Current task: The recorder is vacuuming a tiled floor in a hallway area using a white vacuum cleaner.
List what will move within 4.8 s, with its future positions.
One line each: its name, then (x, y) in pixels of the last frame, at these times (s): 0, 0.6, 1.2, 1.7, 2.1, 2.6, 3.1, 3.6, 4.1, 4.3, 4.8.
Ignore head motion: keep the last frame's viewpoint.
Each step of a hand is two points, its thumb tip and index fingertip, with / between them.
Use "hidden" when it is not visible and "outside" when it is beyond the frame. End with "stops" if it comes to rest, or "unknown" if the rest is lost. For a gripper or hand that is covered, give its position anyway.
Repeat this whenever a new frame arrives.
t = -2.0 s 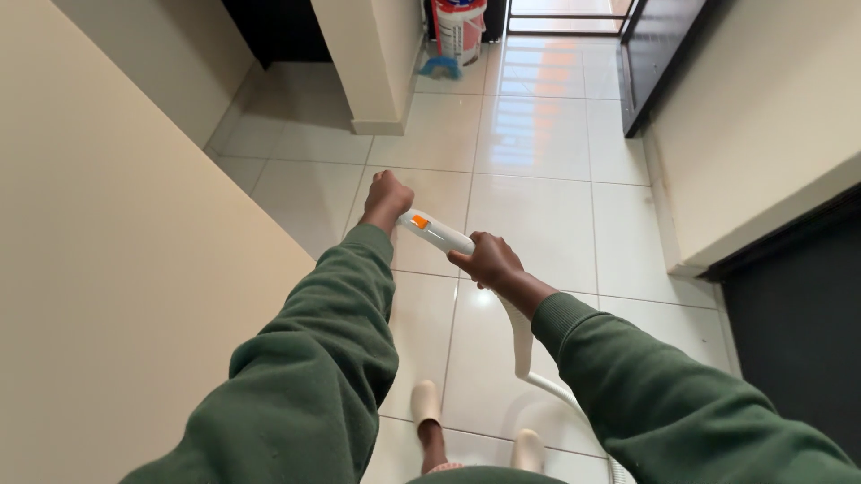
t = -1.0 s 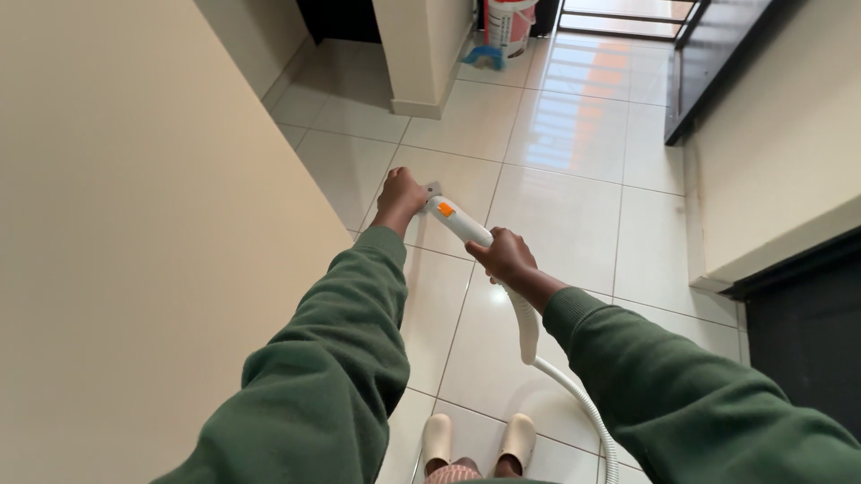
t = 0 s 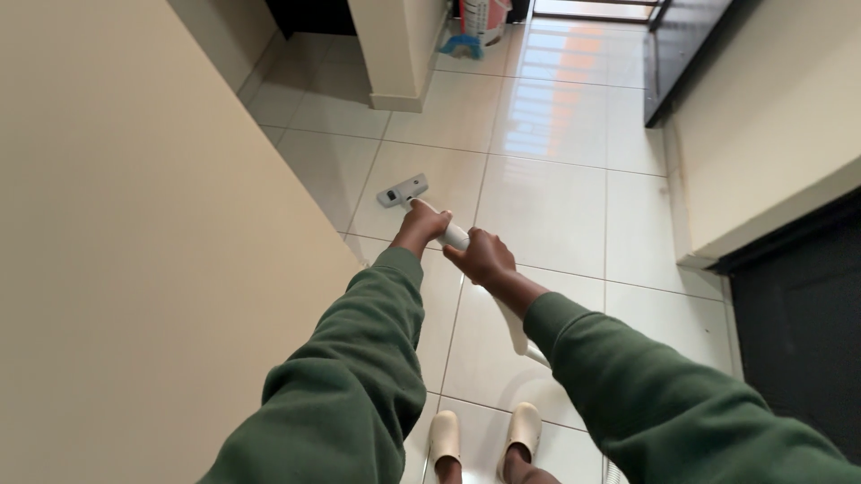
white vacuum cleaner wand with hose and floor head: (433, 222) (461, 240) (519, 244) (570, 257) (571, 257) (564, 210) (561, 154) (554, 124) (547, 95) (551, 101) (591, 105)
left hand: (449, 213)/(413, 204) (477, 234)/(424, 218) (536, 239)/(484, 211) (582, 256)/(538, 213) (583, 240)/(558, 231) (568, 189)/(545, 182) (554, 147)/(536, 135) (544, 128)/(525, 115) (542, 113)/(536, 118) (562, 118)/(550, 122) (602, 124)/(579, 126)
right hand: (445, 252)/(465, 247) (470, 271)/(492, 271) (528, 272)/(546, 285) (567, 278)/(590, 293) (565, 297)/(600, 265) (561, 244)/(584, 212) (561, 192)/(582, 165) (554, 159)/(576, 135) (547, 118)/(565, 100) (548, 127)/(568, 108) (584, 126)/(607, 122)

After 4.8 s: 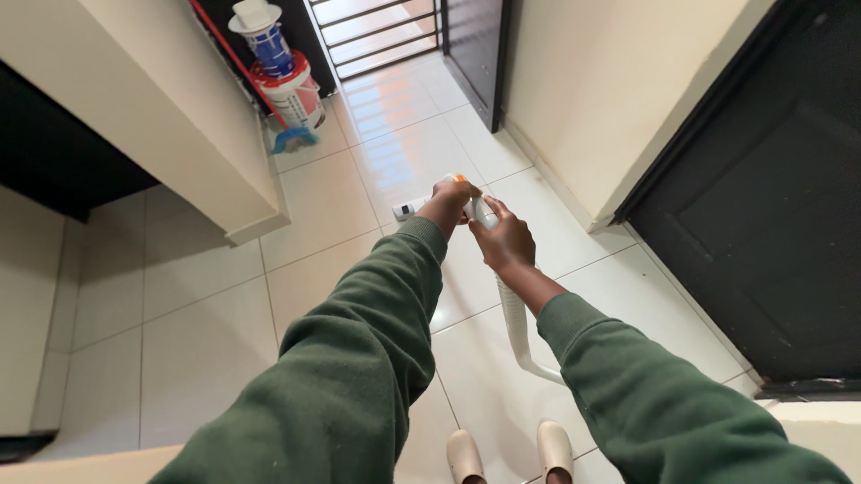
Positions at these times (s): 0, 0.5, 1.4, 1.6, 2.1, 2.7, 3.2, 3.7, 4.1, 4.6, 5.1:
white vacuum cleaner wand with hose and floor head: (461, 183) (513, 186) (548, 190) (549, 196) (554, 194) (558, 192) (574, 180) (578, 161) (587, 156) (582, 146) (570, 111)
left hand: (479, 189)/(458, 196) (529, 197)/(507, 200) (560, 204)/(540, 206) (562, 210)/(545, 212) (521, 190)/(517, 195) (518, 191)/(513, 195) (522, 181)/(515, 182) (550, 158)/(544, 161) (570, 154)/(562, 157) (562, 154)/(554, 156) (549, 141)/(547, 136)
right hand: (471, 220)/(488, 199) (510, 223)/(533, 207) (536, 226)/(564, 214) (538, 234)/(564, 218) (549, 234)/(573, 215) (554, 234)/(578, 211) (578, 221)/(598, 194) (593, 197)/(608, 170) (604, 189)/(616, 162) (603, 177)/(613, 151) (593, 131)/(601, 108)

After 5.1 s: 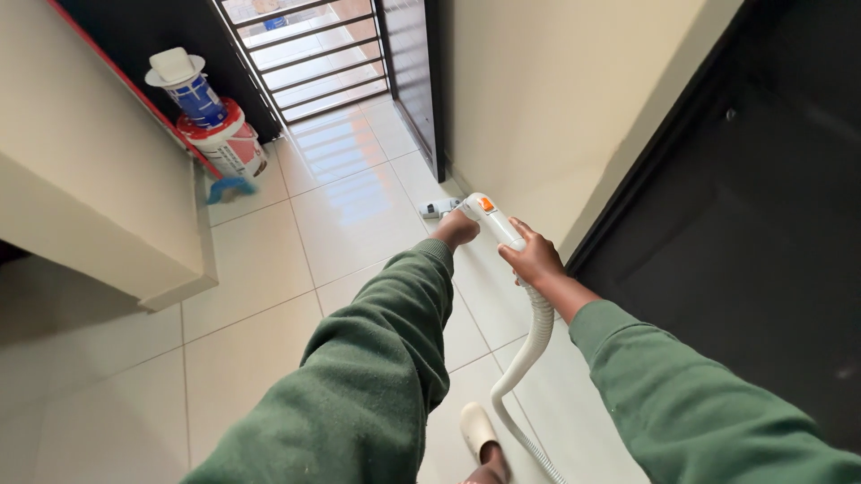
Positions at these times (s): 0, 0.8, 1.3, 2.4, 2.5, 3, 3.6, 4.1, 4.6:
white vacuum cleaner wand with hose and floor head: (487, 206) (479, 194) (509, 222) (600, 372) (599, 386) (615, 459) outside outside outside
left hand: (473, 226)/(473, 218) (482, 221)/(488, 187) (519, 272)/(523, 226) (518, 386)/(488, 337) (517, 398)/(488, 345) (493, 449)/(471, 393) outside/(500, 450) outside/(620, 472) outside/(730, 483)
right hand: (500, 249)/(512, 217) (493, 225)/(500, 198) (530, 264)/(537, 231) (627, 442)/(632, 386) (626, 460)/(631, 401) outside/(651, 477) outside outside outside

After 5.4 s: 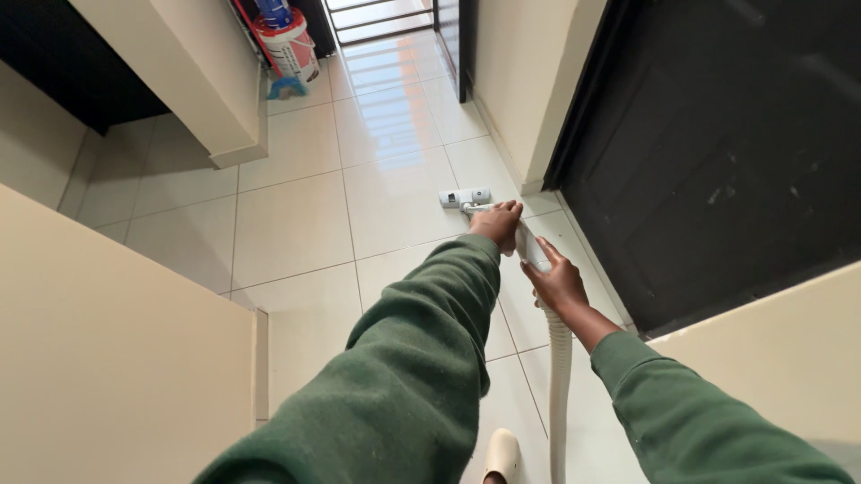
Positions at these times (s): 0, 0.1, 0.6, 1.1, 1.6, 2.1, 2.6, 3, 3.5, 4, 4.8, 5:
white vacuum cleaner wand with hose and floor head: (518, 226) (514, 226) (499, 251) (488, 262) (473, 260) (467, 251) (466, 267) (450, 289) (412, 309) (367, 293) (357, 250) (366, 240)
left hand: (504, 252)/(520, 202) (501, 251)/(517, 205) (492, 283)/(509, 244) (479, 295)/(495, 261) (475, 287)/(490, 255) (468, 281)/(486, 246) (466, 293)/(485, 271) (447, 313)/(464, 300) (413, 332)/(423, 321) (345, 273)/(357, 233) (381, 255)/(372, 261) (399, 246)/(396, 248)
right hand: (521, 264)/(537, 236) (517, 267)/(533, 238) (500, 289)/(519, 258) (486, 303)/(509, 273) (472, 302)/(494, 271) (463, 291)/(486, 262) (468, 312)/(493, 283) (452, 342)/(475, 323) (420, 363)/(443, 337) (388, 342)/(411, 307) (359, 296)/(382, 272) (371, 288)/(395, 266)

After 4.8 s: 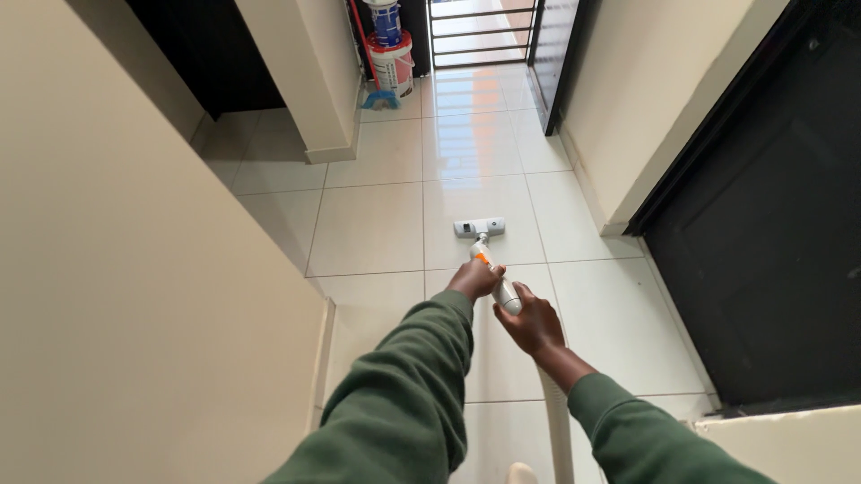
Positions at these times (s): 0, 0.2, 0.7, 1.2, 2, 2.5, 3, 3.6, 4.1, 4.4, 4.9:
white vacuum cleaner wand with hose and floor head: (484, 259) (493, 251) (479, 243) (473, 252) (445, 214) (417, 171) (398, 129) (386, 107) (381, 96) (382, 98) (385, 107)
left hand: (503, 267)/(487, 272) (520, 262)/(510, 263) (506, 255)/(483, 256) (476, 241)/(459, 242) (451, 213)/(433, 196) (422, 178)/(404, 159) (398, 155)/(382, 141) (396, 126)/(380, 111) (397, 120)/(383, 109) (395, 118)/(380, 108) (400, 124)/(384, 111)
right hand: (494, 305)/(513, 284) (508, 299)/(527, 281) (493, 286)/(508, 273) (486, 300)/(504, 276) (455, 249)/(471, 227) (426, 200)/(439, 183) (410, 152)/(422, 141) (397, 128)/(410, 119) (395, 117)/(405, 106) (393, 118)/(406, 108) (397, 128)/(409, 119)

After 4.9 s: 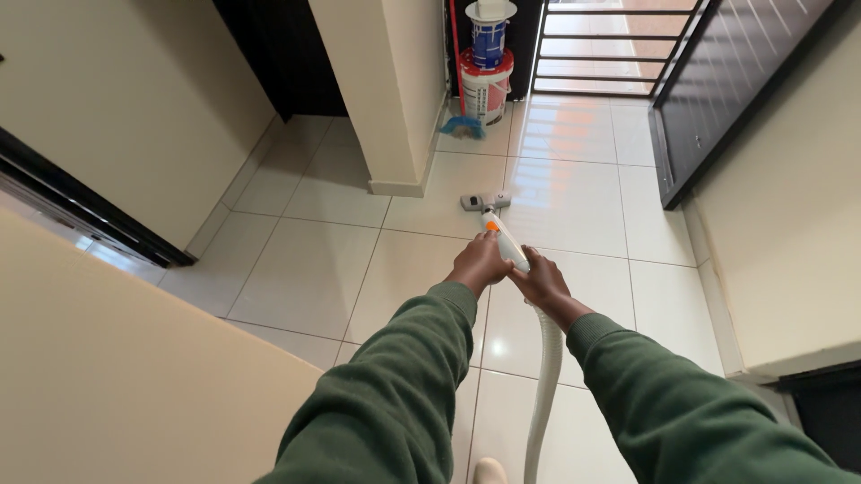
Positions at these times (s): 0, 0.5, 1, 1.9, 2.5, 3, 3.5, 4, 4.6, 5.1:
white vacuum cleaner wand with hose and floor head: (492, 227) (504, 261) (512, 292) (529, 410) (532, 465) (520, 475) (518, 467) (528, 452) (526, 446) (528, 444)
left hand: (512, 264)/(490, 230) (520, 299)/(499, 261) (537, 343)/(517, 292) (580, 483)/(573, 431) outside outside outside outside/(515, 432) outside/(458, 442) outside/(424, 469)
right hand: (505, 267)/(523, 247) (516, 303)/(535, 284) (529, 348)/(546, 328) (549, 483)/(559, 465) outside outside outside outside outside outside

